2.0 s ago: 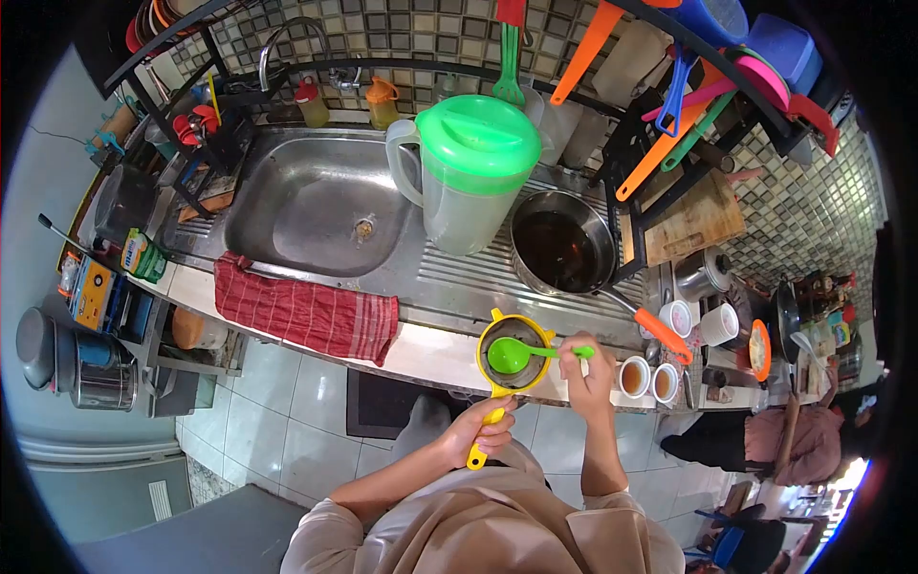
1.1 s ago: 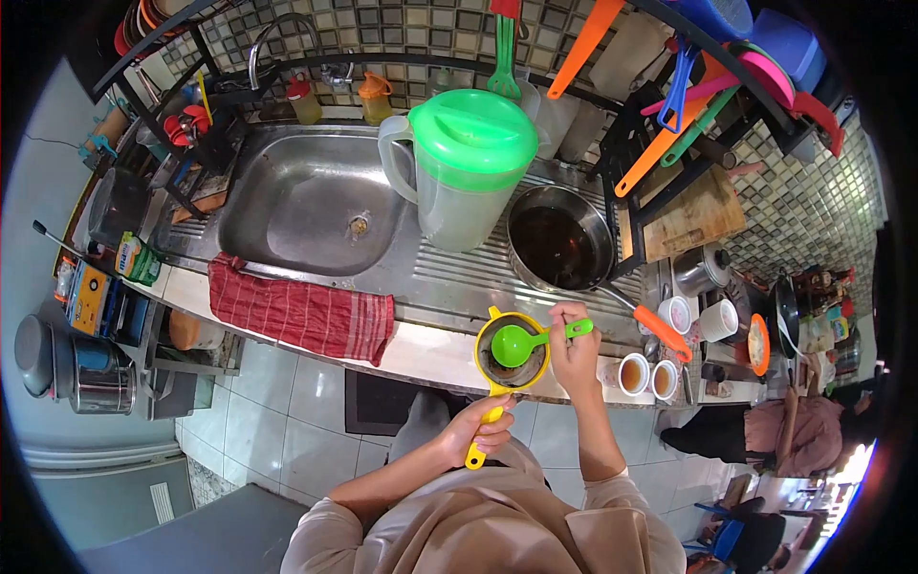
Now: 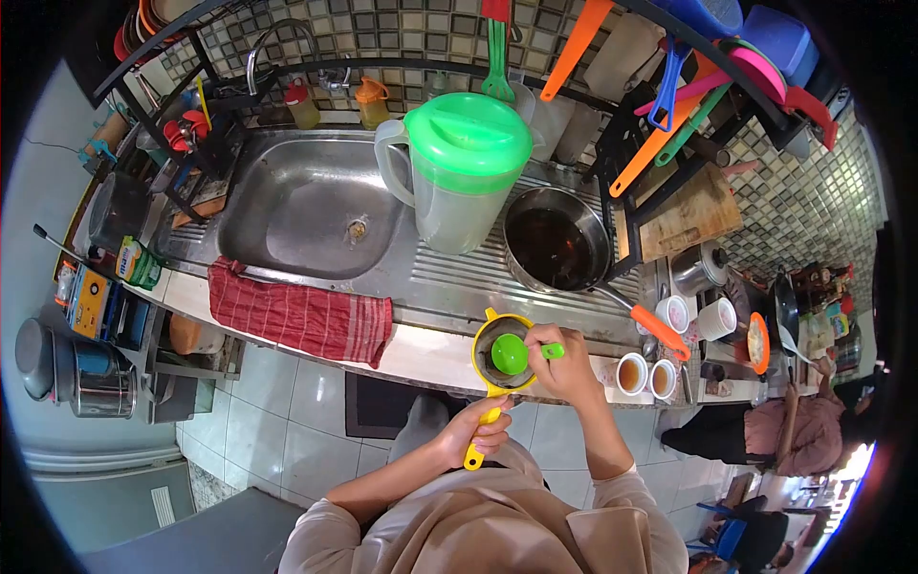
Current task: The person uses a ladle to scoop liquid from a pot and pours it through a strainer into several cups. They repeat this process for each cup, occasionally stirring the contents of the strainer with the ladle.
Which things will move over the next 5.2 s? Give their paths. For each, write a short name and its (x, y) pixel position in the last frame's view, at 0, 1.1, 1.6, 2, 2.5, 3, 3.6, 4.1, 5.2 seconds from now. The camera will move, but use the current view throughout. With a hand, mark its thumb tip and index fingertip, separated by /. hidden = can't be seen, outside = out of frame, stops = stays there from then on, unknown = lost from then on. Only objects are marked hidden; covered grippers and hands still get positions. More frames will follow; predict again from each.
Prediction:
yellow strainer: (509, 354) (510, 352) (509, 352) (514, 355) (514, 352) (543, 247) (542, 236) (560, 239) (554, 258)
green ladle: (522, 353) (503, 353) (504, 357) (559, 344) (573, 344) (622, 292) (622, 310) (624, 308) (631, 312)
left hand: (504, 397)/(502, 412) (500, 396)/(489, 422) (500, 394)/(491, 422) (506, 402)/(504, 417) (501, 396)/(500, 410) (521, 299)/(530, 304) (526, 248)/(518, 235) (533, 252)/(530, 242) (534, 264)/(529, 258)
right hand: (532, 343)/(536, 336) (493, 380)/(490, 370) (493, 396)/(490, 383) (602, 380)/(594, 364) (651, 365)/(627, 361) (661, 354)/(648, 336) (657, 355)/(643, 343) (658, 350)/(644, 338) (664, 353)/(649, 342)

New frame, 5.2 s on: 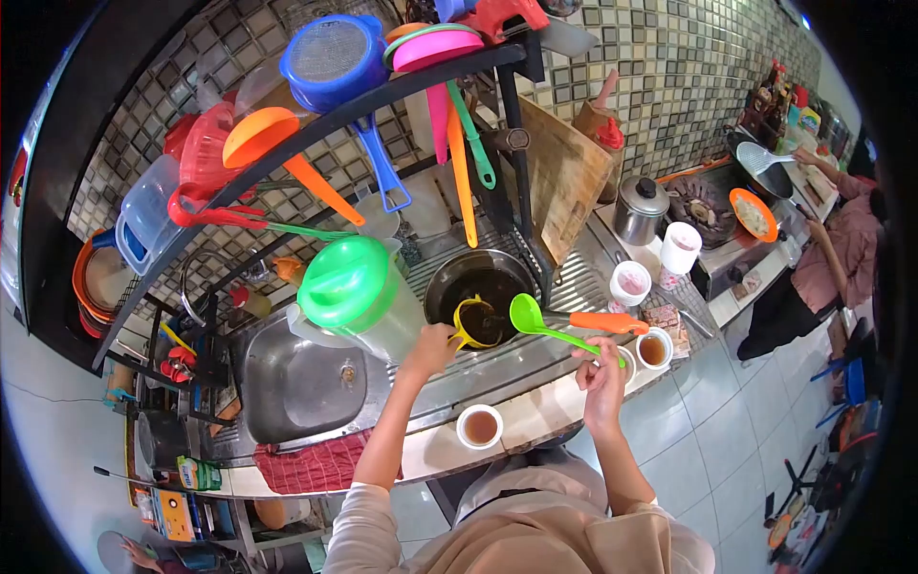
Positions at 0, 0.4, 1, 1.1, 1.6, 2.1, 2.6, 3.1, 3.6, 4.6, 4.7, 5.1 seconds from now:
yellow strainer: (476, 321) (467, 303) (458, 289) (459, 298) (468, 309) (474, 309) (483, 312) (475, 284) (459, 291) (469, 305) stops
green ladle: (552, 331) (556, 332) (555, 332) (552, 332) (550, 331) (553, 332) (550, 333) (550, 332) (511, 324) (480, 315) stops
left hand: (461, 338)/(457, 335) (454, 326)/(447, 328) (435, 329)/(432, 318) (435, 334)/(432, 324) (451, 336)/(449, 334) (449, 340)/(448, 331) (460, 338)/(461, 329) (454, 316)/(454, 307) (441, 330)/(440, 317) (452, 335)/(454, 322) stops
right hand: (609, 344)/(591, 343) (612, 347)/(596, 345) (610, 347)/(592, 344) (607, 347)/(589, 344) (607, 346)/(588, 343) (609, 347)/(591, 343) (606, 345)/(587, 344) (607, 345)/(589, 342) (512, 334)/(517, 331) (488, 329)/(483, 322) stops

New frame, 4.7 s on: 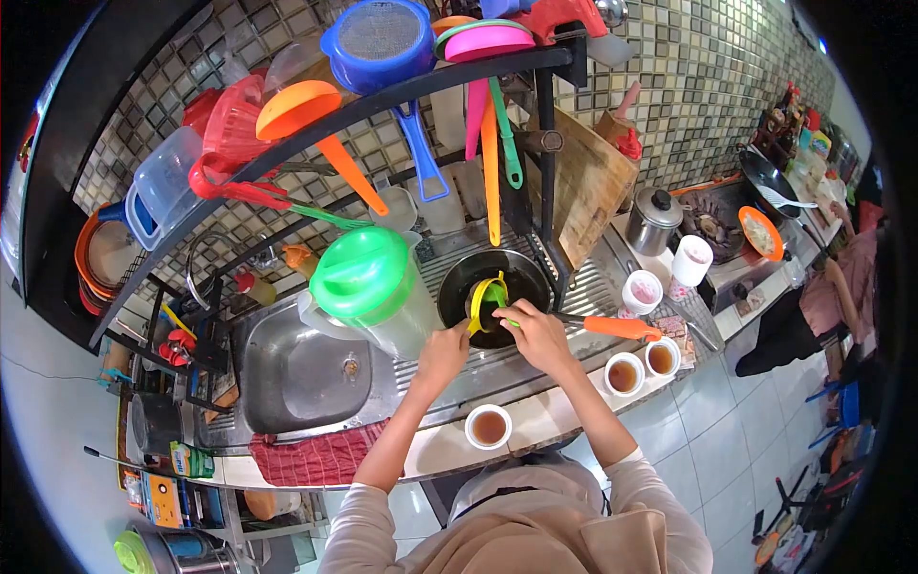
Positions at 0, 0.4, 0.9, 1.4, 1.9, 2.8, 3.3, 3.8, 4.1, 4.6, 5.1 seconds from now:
yellow strainer: (485, 303) (486, 299) (481, 292) (477, 286) (487, 297) (489, 299) (489, 299) (489, 305) (487, 316) stops
green ladle: (501, 307) (500, 312) (497, 304) (494, 303) (503, 311) (507, 312) (514, 306) (525, 327) (512, 337) (502, 332) (502, 332)
left hand: (467, 333)/(468, 321) (465, 337)/(466, 320) (458, 334)/(459, 319) (449, 331)/(451, 314) (458, 333)/(463, 318) (459, 337)/(462, 321) (457, 338)/(459, 322) (462, 345)/(457, 323) (457, 345)/(452, 327) (493, 445)/(464, 401) (503, 442)/(492, 400)
right hand: (505, 326)/(500, 319) (510, 324)/(504, 317) (506, 329)/(499, 321) (511, 334)/(503, 325) (517, 335)/(510, 326) (520, 328)/(513, 322) (522, 326)/(516, 322) (531, 339)/(530, 328) (530, 355)/(537, 328) (546, 425)/(560, 397) (578, 443)/(598, 422)

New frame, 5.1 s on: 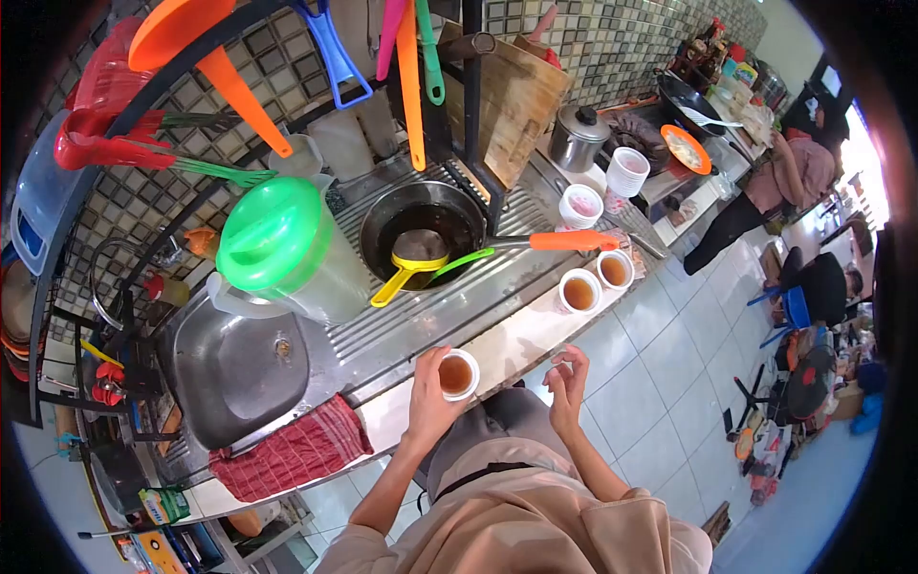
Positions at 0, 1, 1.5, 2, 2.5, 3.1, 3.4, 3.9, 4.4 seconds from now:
white cup of tea: (455, 375) (546, 320) stops
left hand: (470, 389)/(447, 346) (559, 333)/(543, 290) (566, 338)/(516, 298) (354, 339)/(310, 339) (345, 358)/(317, 350) (352, 405)/(331, 376) (345, 369)/(331, 350) (288, 338)/(288, 327) (335, 368)/(317, 362)
right hand: (550, 372)/(566, 346) (647, 277)/(661, 256) (639, 251)/(642, 227) (560, 260)/(556, 231) (470, 391)/(456, 356) (361, 420)/(340, 373) (473, 370)/(482, 321) (572, 293)/(586, 250) (550, 283)/(550, 238)

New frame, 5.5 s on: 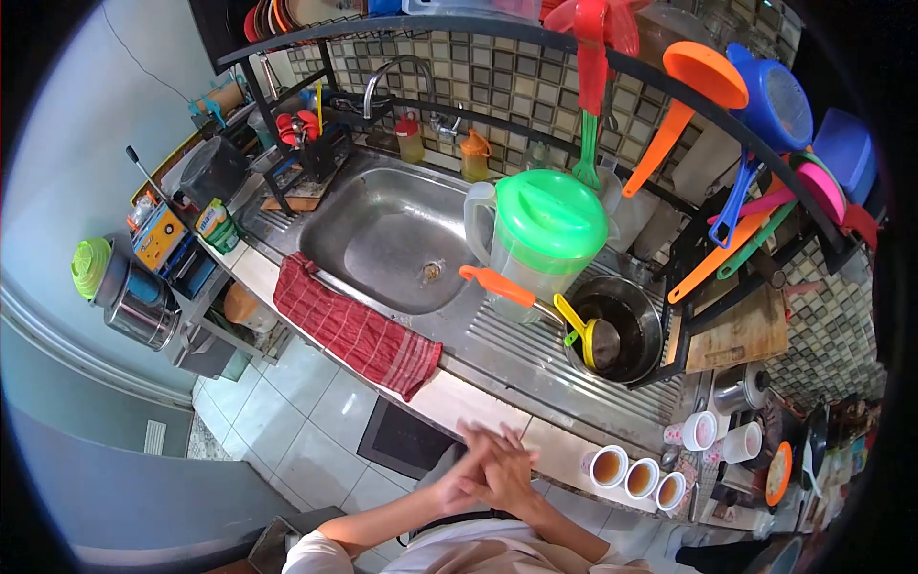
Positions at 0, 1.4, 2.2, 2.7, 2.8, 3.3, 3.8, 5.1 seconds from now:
left hand: (470, 428)/(512, 421) (529, 435)/(538, 440) (658, 429)/(674, 411) (673, 445)/(684, 433) (669, 447)/(680, 435) (659, 461)/(683, 437) stops
right hand: (452, 485)/(461, 430) (674, 462)/(677, 451) (692, 442)/(712, 406) (692, 442)/(709, 409) (692, 443)/(709, 409) (692, 446)/(708, 417) (689, 443)/(707, 417) (685, 438)/(702, 414)

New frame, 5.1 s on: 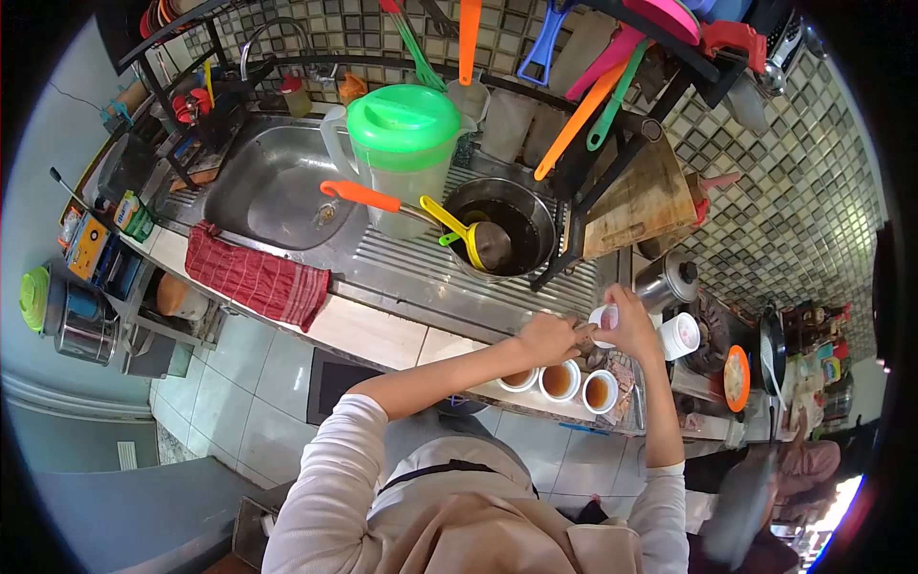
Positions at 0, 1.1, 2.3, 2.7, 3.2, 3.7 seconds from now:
empty white plastic cup: (605, 323) (591, 312) (434, 355) stops
left hand: (576, 354)/(593, 325) (568, 344)/(570, 287) (448, 384)/(423, 325) (353, 356)/(348, 348) (421, 364)/(425, 381) (400, 335)/(399, 354)
right hand: (599, 330)/(613, 302) (586, 337)/(590, 294) (482, 365)/(490, 326) (503, 388)/(511, 351) (424, 410)/(418, 365) (419, 352)/(426, 308)

